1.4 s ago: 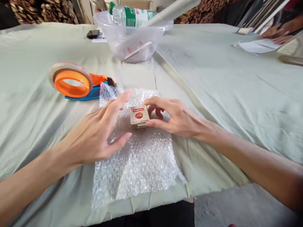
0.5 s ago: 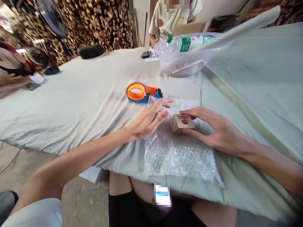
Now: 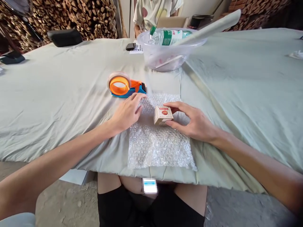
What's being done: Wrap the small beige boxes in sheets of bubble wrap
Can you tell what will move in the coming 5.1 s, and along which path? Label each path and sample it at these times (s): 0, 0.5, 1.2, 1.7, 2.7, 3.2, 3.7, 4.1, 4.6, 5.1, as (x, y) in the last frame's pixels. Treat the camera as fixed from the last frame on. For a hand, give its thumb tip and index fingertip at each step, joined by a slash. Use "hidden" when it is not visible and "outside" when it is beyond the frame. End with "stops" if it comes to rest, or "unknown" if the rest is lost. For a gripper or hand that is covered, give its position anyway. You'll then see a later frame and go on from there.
sheet of bubble wrap: (160, 134) (160, 134) (160, 134) (160, 134) (160, 134) (160, 134) (160, 134) (160, 134) (171, 131) (168, 127)
left hand: (140, 107)/(146, 100) (155, 117)/(158, 104) (152, 121)/(163, 114) (159, 124)/(164, 105) (156, 123)/(162, 111) (155, 127)/(161, 108) (152, 106)/(155, 99) (141, 104)/(135, 97) (152, 109)/(153, 106) (152, 108)/(153, 102)
right hand: (164, 122)/(161, 105) (180, 109)/(168, 99) (167, 133)/(163, 106) (170, 127)/(167, 105) (176, 114)/(166, 108) (174, 113)/(165, 110) (198, 94)/(177, 97) (182, 103)/(183, 98) (178, 111)/(176, 95) (173, 118)/(178, 113)

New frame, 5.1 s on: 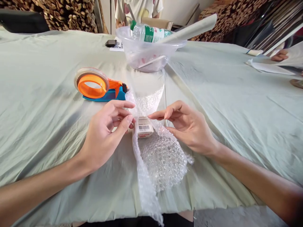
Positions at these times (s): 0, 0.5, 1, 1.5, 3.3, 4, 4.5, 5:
sheet of bubble wrap: (154, 148) (152, 149) (154, 149) (154, 156) (148, 143) (150, 132) (149, 124) (147, 123)
left hand: (133, 115)/(134, 108) (139, 123)/(137, 103) (143, 122)/(132, 102) (140, 124)/(146, 120) (139, 134)/(146, 127) (142, 126)/(143, 124) (147, 117)/(139, 87) (146, 117)/(140, 116)
right hand: (159, 128)/(165, 121) (152, 131)/(150, 130) (147, 128)/(144, 111) (149, 130)/(151, 121) (123, 192)/(129, 179) (134, 209)/(134, 197) (167, 150)/(171, 130) (151, 114)/(161, 120)

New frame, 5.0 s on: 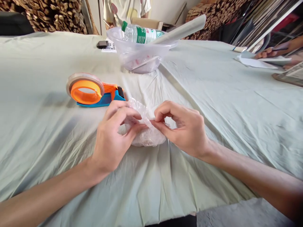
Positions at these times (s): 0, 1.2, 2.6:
sheet of bubble wrap: (146, 128) (146, 133) (150, 135)
left hand: (144, 122)/(138, 121) (153, 146)/(145, 116) (133, 136)/(149, 132)
right hand: (150, 118)/(160, 124) (153, 137)/(140, 122) (157, 130)/(154, 133)

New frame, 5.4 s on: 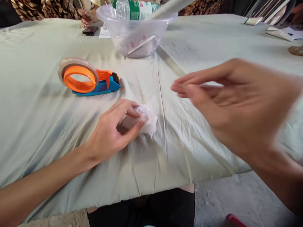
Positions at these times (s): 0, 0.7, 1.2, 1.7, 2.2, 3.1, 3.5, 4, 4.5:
strip of clear tape: hidden (156, 105) (148, 112) (147, 118) hidden hidden hidden hidden hidden
left hand: (140, 121)/(135, 120) (144, 124)/(144, 120) (144, 125)/(145, 120) (146, 125)/(143, 122) (145, 124)/(141, 108) (141, 125)/(146, 111) (141, 128)/(143, 107) (146, 132)/(141, 102) (128, 129)/(150, 99)
right hand: (177, 85)/(174, 90) (160, 98)/(159, 104) (154, 109)/(151, 114) (151, 114)/(148, 119) (147, 122)/(147, 123) (153, 141)/(150, 133) (156, 136)/(144, 113) (149, 130)/(141, 102) (151, 116)/(142, 105)

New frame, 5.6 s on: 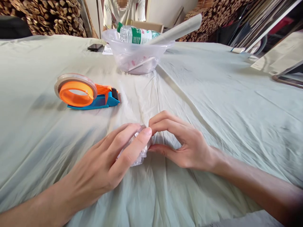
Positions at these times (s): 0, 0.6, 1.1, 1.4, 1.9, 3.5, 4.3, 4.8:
sheet of bubble wrap: (136, 148) (137, 147) (133, 137) (130, 133) (130, 130) (128, 129) (129, 130) (126, 135)
strip of clear tape: hidden hidden (150, 140) (151, 142) (163, 150) hidden outside hidden
left hand: (120, 147)/(148, 132) (119, 148)/(149, 132) (129, 143)/(138, 124) (135, 139)/(130, 117) (132, 129)/(127, 115) (129, 133)/(123, 113) (130, 137)/(121, 105) unknown
right hand: (147, 145)/(148, 139) (148, 148)/(149, 141) (154, 140)/(157, 145) (159, 143)/(157, 142) (179, 152)/(182, 162) (257, 211)/(236, 176) (230, 186)/(221, 127) (149, 135)/(135, 135)

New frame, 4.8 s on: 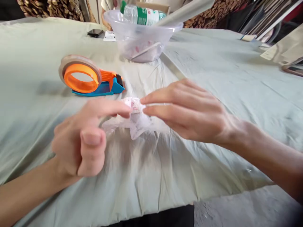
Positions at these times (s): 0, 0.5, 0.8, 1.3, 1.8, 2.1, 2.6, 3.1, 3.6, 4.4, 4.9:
small beige box: hidden hidden hidden (126, 98) (143, 102) (143, 102) (149, 113) (147, 112) (155, 101) (150, 110) (150, 111)
sheet of bubble wrap: (135, 119) (136, 122) (136, 121) (133, 109) (148, 124) (151, 135) stops
right hand: (160, 116)/(146, 117) (152, 145)/(144, 128) (155, 127)/(153, 114) (151, 121)/(143, 110) (160, 104)/(158, 97) (151, 123)/(147, 90) (148, 124)/(143, 105) (149, 120)/(142, 98) (157, 104)/(156, 88) (154, 117)/(145, 103) (171, 94)/(158, 91)

